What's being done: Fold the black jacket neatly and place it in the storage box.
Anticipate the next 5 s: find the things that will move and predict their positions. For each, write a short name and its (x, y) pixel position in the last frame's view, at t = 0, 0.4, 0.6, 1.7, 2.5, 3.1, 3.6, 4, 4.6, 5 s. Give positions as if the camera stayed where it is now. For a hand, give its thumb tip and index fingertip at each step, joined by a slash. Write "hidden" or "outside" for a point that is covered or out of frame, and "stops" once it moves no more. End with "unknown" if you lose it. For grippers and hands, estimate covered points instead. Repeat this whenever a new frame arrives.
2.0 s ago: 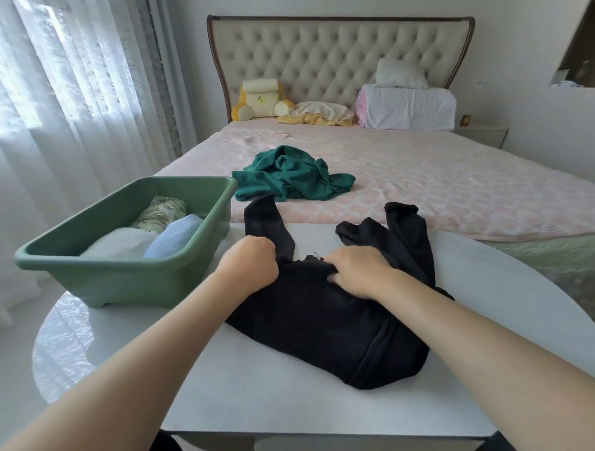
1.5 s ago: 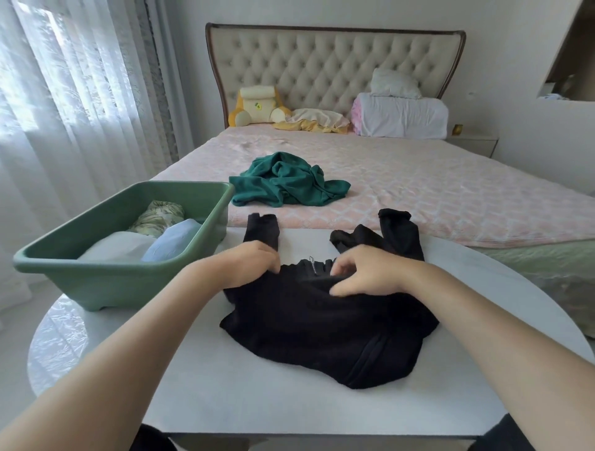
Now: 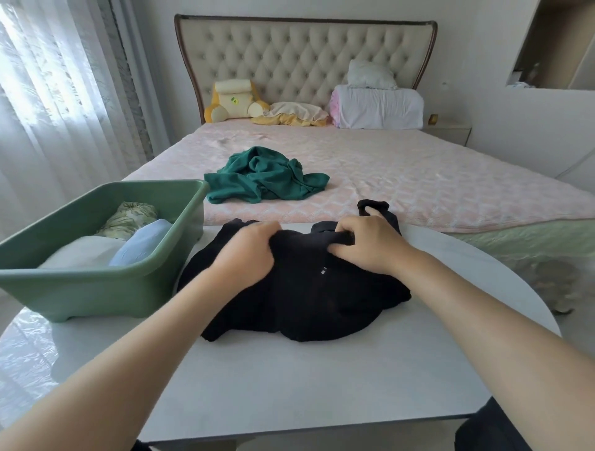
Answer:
black zip-up jacket: (302, 284) (301, 288) (311, 288) (291, 239) (281, 244) (292, 253) (290, 248) (293, 245) (306, 311) (328, 316)
left hand: (261, 241)/(281, 236) (241, 268)/(246, 263) (304, 264)/(301, 243) (264, 185)/(259, 157) (251, 290)/(262, 259) (237, 249)/(251, 228) (262, 291)/(268, 271) (247, 211)/(248, 212) (280, 292)/(285, 273) (319, 311)/(322, 292)
right hand: (328, 243)/(336, 241) (328, 239)/(339, 238) (330, 227)/(325, 214) (323, 199)/(336, 161) (316, 282)/(292, 254) (333, 239)/(324, 232) (320, 265)/(314, 254) (329, 214)/(333, 214) (317, 273)/(309, 272) (325, 270)/(348, 271)

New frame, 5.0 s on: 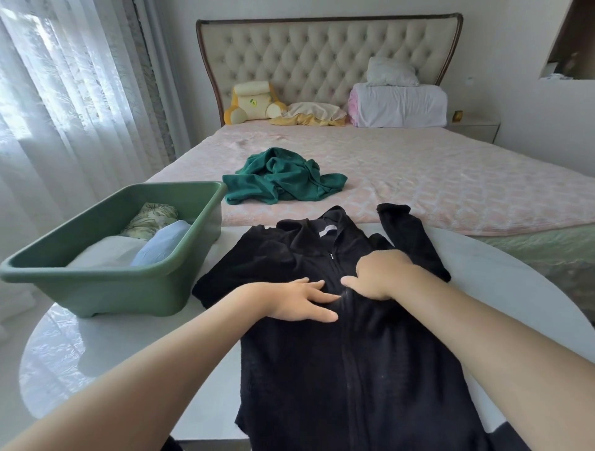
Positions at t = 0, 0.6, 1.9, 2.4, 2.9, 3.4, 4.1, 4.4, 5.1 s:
black zip-up jacket: (344, 321) (331, 310) (340, 298) (336, 295) (344, 296) (339, 296) (329, 292) (328, 291) (326, 286)
left hand: (335, 316)/(338, 296) (287, 271)/(276, 250) (373, 243)/(366, 225) (372, 257)/(358, 227) (386, 247)/(372, 240) (365, 250)/(347, 238) (328, 244)/(317, 229) (322, 247)/(314, 235) (266, 328)/(254, 328)
right hand: (341, 274)/(365, 275) (308, 267)/(315, 248) (396, 251)/(394, 241) (394, 228)/(409, 241) (421, 250)/(409, 228) (397, 250)/(396, 236) (350, 244)/(357, 228) (348, 243)/(353, 233) (276, 355)/(269, 306)

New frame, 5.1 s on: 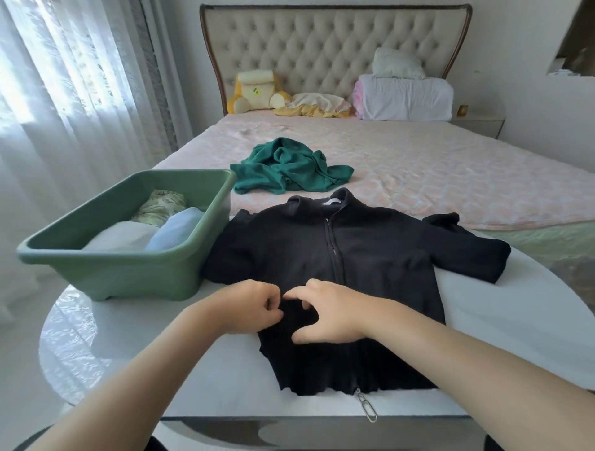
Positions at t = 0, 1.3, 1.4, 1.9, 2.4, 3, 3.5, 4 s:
black zip-up jacket: (339, 274) (336, 272) (333, 272) (332, 266) (336, 259) (336, 266) (343, 274) (339, 276)
left hand: (279, 314)/(268, 314) (329, 319)/(322, 289) (308, 311)/(317, 292) (248, 264)/(270, 267) (305, 327)/(320, 328) (304, 306)/(279, 319) (336, 316)/(349, 282) (273, 254)/(298, 253)
right hand: (291, 340)/(283, 293) (365, 277)/(360, 250) (348, 273)/(338, 260) (363, 289)/(350, 276) (335, 296)/(344, 294) (378, 299)/(371, 304) (369, 311)/(359, 286) (354, 290)/(375, 237)

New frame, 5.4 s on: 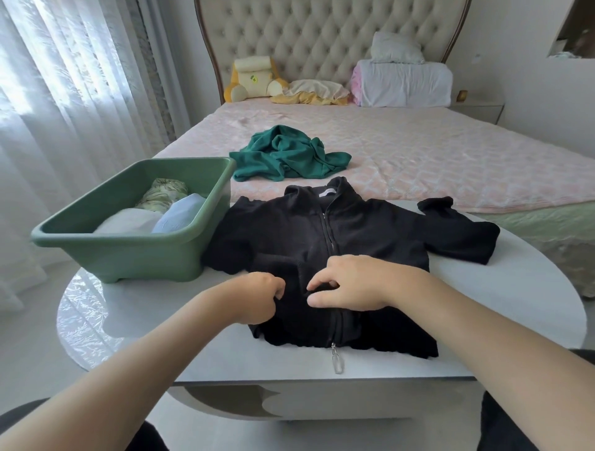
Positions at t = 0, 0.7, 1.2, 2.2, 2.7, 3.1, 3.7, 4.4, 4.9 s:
black zip-up jacket: (330, 251) (325, 278) (333, 269) (332, 260) (328, 264) (322, 248) (322, 253) (337, 258) (338, 277)
left hand: (261, 302)/(272, 305) (271, 278)/(279, 287) (301, 206)/(306, 196) (302, 214)/(295, 197) (262, 229)/(266, 225) (252, 275)/(242, 275) (260, 251)/(266, 252) (321, 290)/(323, 255) (334, 299)/(331, 295)
right hand: (309, 298)/(306, 285) (310, 261)/(322, 275) (338, 209)/(324, 201) (325, 209)/(331, 182) (286, 235)/(278, 225) (280, 267)/(263, 236) (274, 262)/(266, 239) (344, 291)/(339, 255) (359, 308)/(359, 286)

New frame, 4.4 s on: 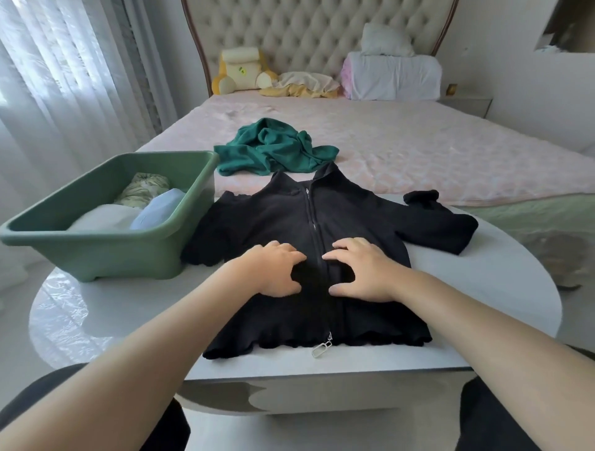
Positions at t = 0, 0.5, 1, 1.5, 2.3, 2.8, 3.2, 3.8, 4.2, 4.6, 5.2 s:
black zip-up jacket: (321, 253) (321, 272) (315, 281) (323, 299) (325, 289) (321, 277) (322, 279) (321, 276) (325, 293) (324, 298) (333, 305)
left hand: (304, 285)/(307, 250) (316, 294)/(313, 290) (307, 286)/(295, 256) (296, 246)/(297, 235) (284, 204)/(281, 210) (285, 171)/(287, 172) (274, 226)/(281, 229) (272, 172)/(273, 168) (273, 270)/(282, 266) (273, 232)/(280, 216) (299, 292)/(299, 292)
right hand: (327, 286)/(323, 249) (341, 303)/(342, 281) (323, 276)/(322, 266) (328, 244)/(320, 241) (328, 204)/(328, 211) (324, 192)/(312, 184) (322, 190)/(337, 214) (328, 187)/(335, 188) (339, 254)/(357, 255) (308, 248)/(314, 219) (329, 255)/(316, 231)

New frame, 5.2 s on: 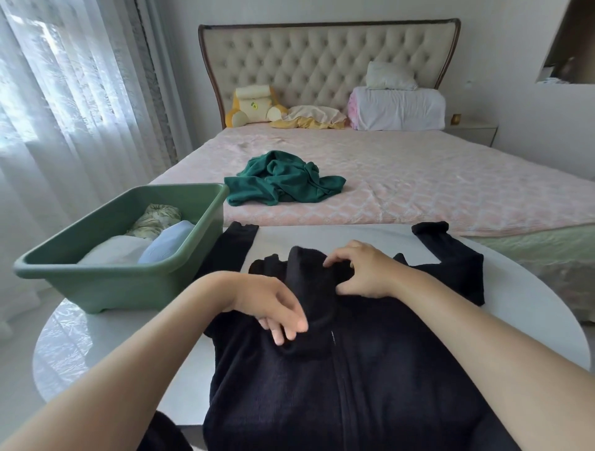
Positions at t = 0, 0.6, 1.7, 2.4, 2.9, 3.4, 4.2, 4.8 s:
left hand: (304, 330)/(305, 330) (301, 241)/(299, 240) (276, 282)/(295, 284) (282, 243)/(278, 239) (251, 258)/(268, 257) (304, 294)/(317, 278) (330, 317)/(306, 324) (331, 252)/(307, 262)
right hand: (336, 290)/(322, 264) (338, 247)/(336, 242) (311, 300)/(312, 301) (344, 249)/(338, 249) (343, 275)/(347, 274) (347, 287)/(326, 292) (390, 271)/(364, 263) (391, 241)/(391, 241)

